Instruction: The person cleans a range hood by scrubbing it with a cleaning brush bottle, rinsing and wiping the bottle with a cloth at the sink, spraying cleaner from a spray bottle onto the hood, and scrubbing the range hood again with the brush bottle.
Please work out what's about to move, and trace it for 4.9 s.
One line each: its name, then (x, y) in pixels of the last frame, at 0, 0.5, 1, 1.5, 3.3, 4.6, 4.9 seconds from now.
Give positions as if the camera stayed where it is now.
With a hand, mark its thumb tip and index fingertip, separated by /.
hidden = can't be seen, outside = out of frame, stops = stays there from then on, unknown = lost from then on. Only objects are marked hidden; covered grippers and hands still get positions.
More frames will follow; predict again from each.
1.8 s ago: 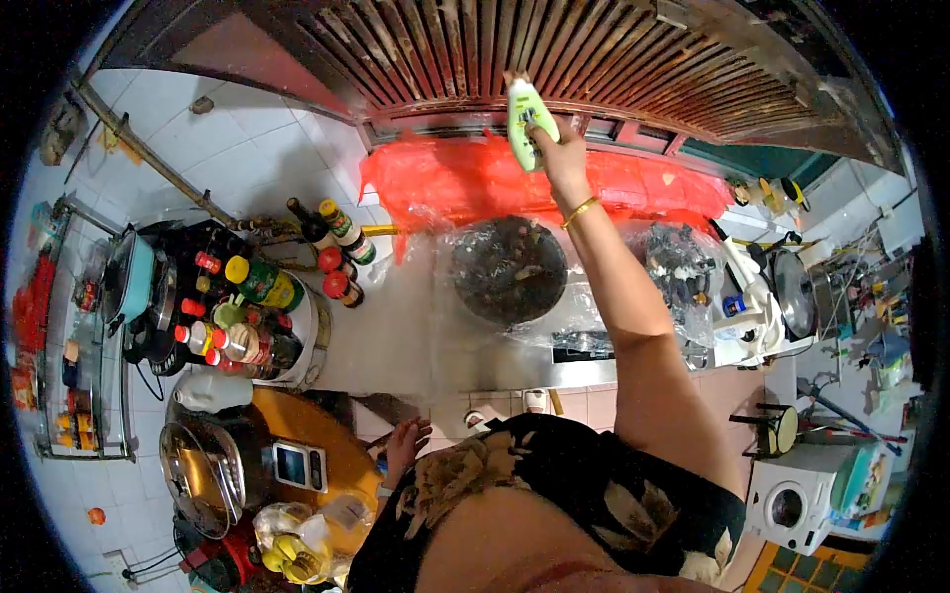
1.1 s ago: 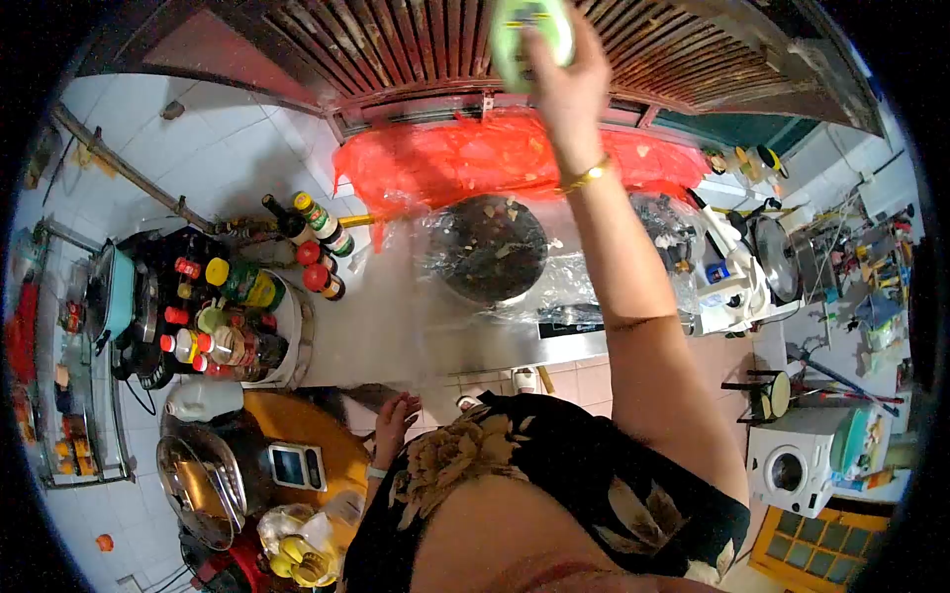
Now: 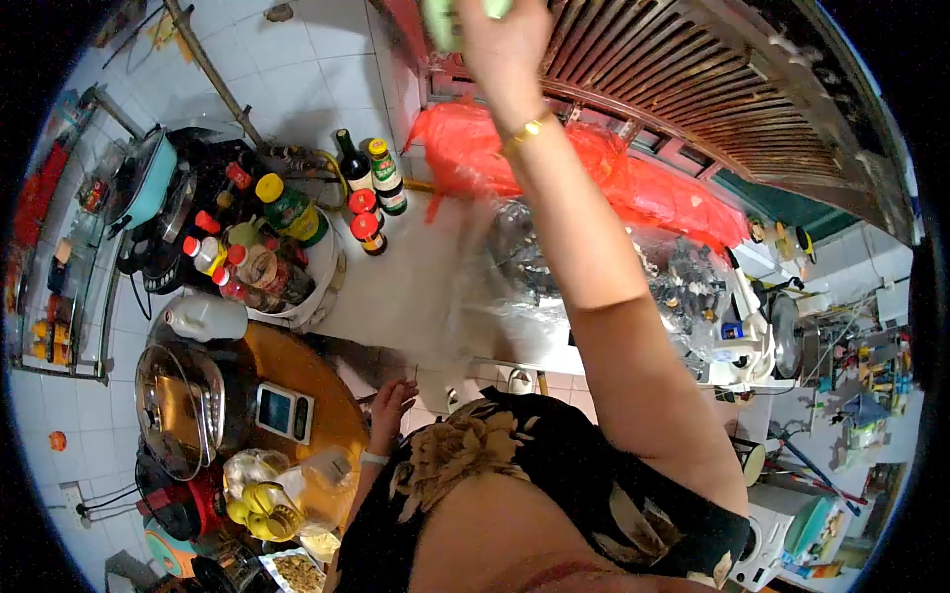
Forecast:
light green cleaning bottle with brush tip: (453, 15) (473, 44) (470, 90) (465, 51) (617, 351) (808, 389) (817, 372)
left hand: (398, 386)/(406, 380) (396, 393)/(401, 386) (394, 400)/(399, 393) (394, 394)/(401, 387) (606, 376)/(624, 371) (814, 395)/(801, 389) (822, 377)/(811, 373)
right hand: outside (471, 52)/(488, 46) (475, 77)/(469, 93) (471, 44)/(469, 53) (771, 435)/(770, 422) (823, 408)/(825, 402) (823, 374)/(825, 370)

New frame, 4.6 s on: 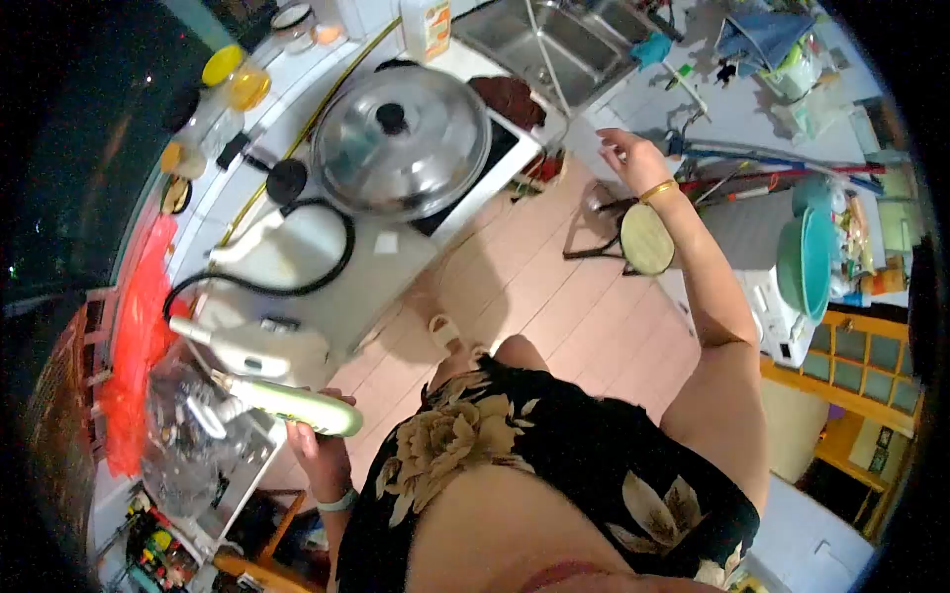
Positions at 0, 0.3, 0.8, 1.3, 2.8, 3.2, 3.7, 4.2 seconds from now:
light green cleaning bottle with brush tip: (294, 405) (325, 282) (424, 169) (438, 163) (454, 152) (451, 162) (438, 139) (445, 139)
left hand: (296, 423)/(306, 391) (331, 292)/(339, 280) (439, 163)/(425, 176) (453, 156)/(434, 172) (468, 146)/(457, 159) (467, 151)/(440, 171) (440, 135)/(437, 128) (438, 141)/(448, 121)
right hand: (607, 157)/(603, 138) (596, 59)/(596, 48) (568, 15)/(559, 5) (571, 6)/outside (576, 10)/(566, 6) (564, 12)/(558, 9) (552, 12)/(547, 15) (548, 17)/(543, 19)

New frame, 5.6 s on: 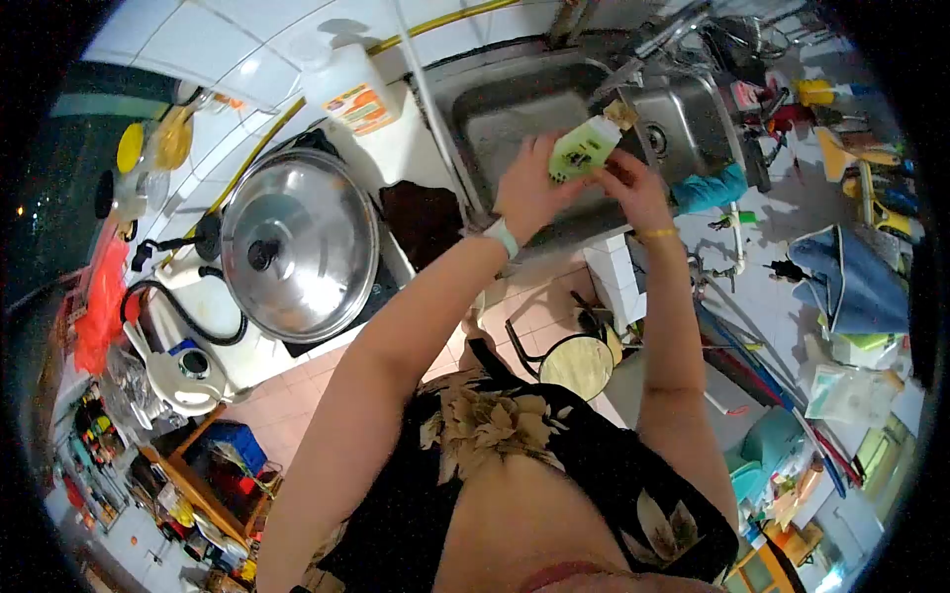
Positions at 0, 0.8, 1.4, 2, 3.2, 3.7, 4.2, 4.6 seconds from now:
light green cleaning bottle with brush tip: (585, 148) (590, 98) (606, 130) (587, 207) (601, 118) (619, 203) (569, 271) (377, 339)
left hand: (587, 182)/(562, 137) (563, 105)/(573, 77) (578, 120)/(589, 107) (556, 199)/(562, 185) (569, 118)/(576, 102) (590, 196)/(601, 180) (540, 271)/(561, 237) (385, 345)/(369, 317)
right hand: (596, 173)/(597, 155) (599, 121)/(606, 102) (660, 135)/(663, 125) (594, 136)/(577, 122) (632, 93)/(631, 87) (613, 84)/(613, 79) (643, 183)/(647, 169) (427, 242)/(420, 230)

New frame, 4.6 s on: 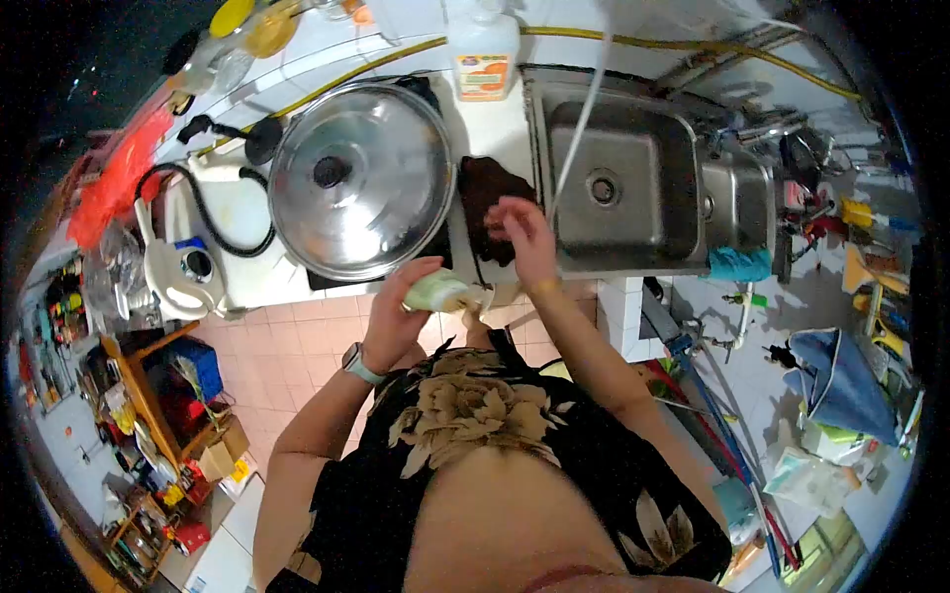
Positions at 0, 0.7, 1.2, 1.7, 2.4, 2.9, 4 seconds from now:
light green cleaning bottle with brush tip: (438, 292) (293, 310) (309, 302) (390, 257) (503, 220) (549, 242) (457, 186)
dark brown cloth: (490, 200) (490, 200) (490, 200) (490, 200) (490, 200) (490, 200) (479, 224)
left hand: (442, 302)/(440, 268) (307, 318)/(294, 299) (316, 315)/(303, 286) (402, 276)/(394, 246) (509, 250)/(502, 221) (555, 268)/(546, 241) (456, 225)/(472, 200)
right hand: (511, 219)/(506, 206) (494, 195)/(498, 181) (520, 191)/(523, 189) (486, 215)/(485, 195) (547, 272)/(556, 231) (550, 284)/(569, 259) (476, 261)/(494, 207)

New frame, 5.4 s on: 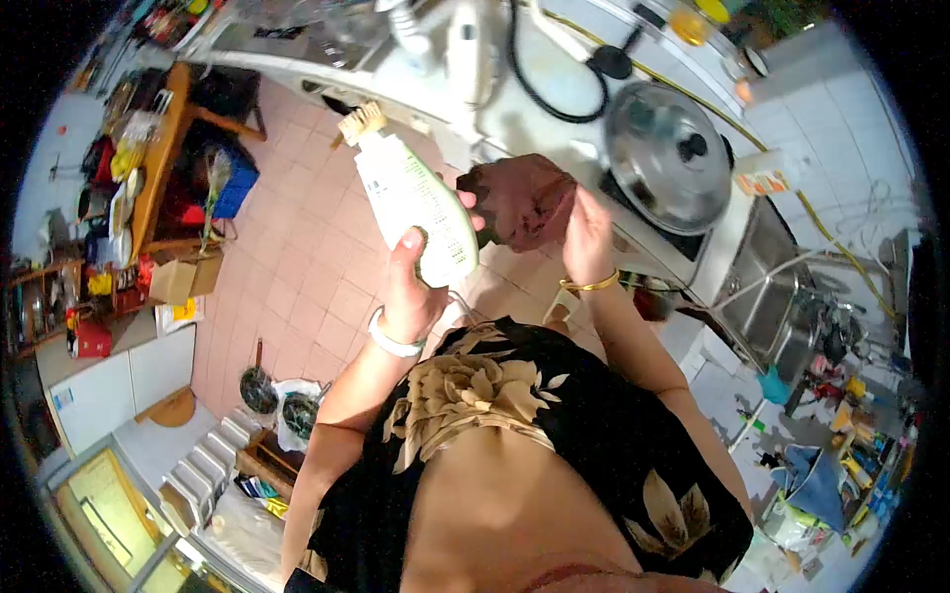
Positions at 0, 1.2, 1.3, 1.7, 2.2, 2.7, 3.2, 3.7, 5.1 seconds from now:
light green cleaning bottle with brush tip: (414, 208) (126, 177) (128, 167) (169, 88) (182, 31) hidden hidden hidden outside
dark brown cloth: (520, 202) (217, 97) (215, 85) (173, 110) (181, 47) (172, 2) hidden outside outside
left hand: (416, 226)/(443, 182) (116, 186)/(138, 163) (124, 169)/(143, 155) (163, 94)/(174, 82) (168, 70)/(196, 48) (161, 21)/(179, 5) outside unknown
right hand: (568, 192)/(552, 179) (262, 93)/(265, 77) (205, 97)/(210, 82) (164, 104)/(174, 84) (176, 48)/(182, 34) unknown

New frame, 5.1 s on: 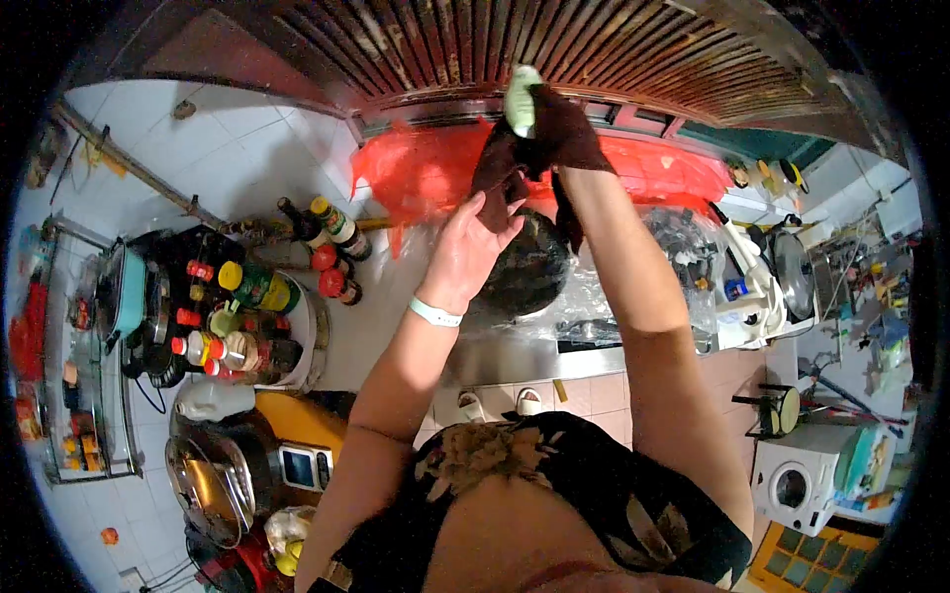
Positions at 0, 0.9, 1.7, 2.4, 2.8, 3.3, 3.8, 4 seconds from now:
light green cleaning bottle with brush tip: (521, 101) (297, 94) (291, 110) (283, 124) (293, 175) (349, 80) (392, 129) (377, 112)
dark brown cloth: (542, 148) (347, 156) (331, 149) (326, 154) (361, 216) (400, 158) (406, 170) (404, 154)
left hand: (481, 190)/(505, 173) (304, 257)/(313, 230) (248, 251)/(265, 220) (265, 241)/(281, 204) (314, 226)/(321, 201) (334, 194)/(347, 173) (363, 234)/(372, 220) (346, 234)/(354, 221)
right hand: (537, 89)/(529, 88) (310, 111)/(305, 94) (335, 181)/(294, 108) (321, 183)/(276, 106) (318, 209)/(305, 177) (363, 131)/(355, 100) (390, 146)/(387, 124) (382, 135)/(379, 112)

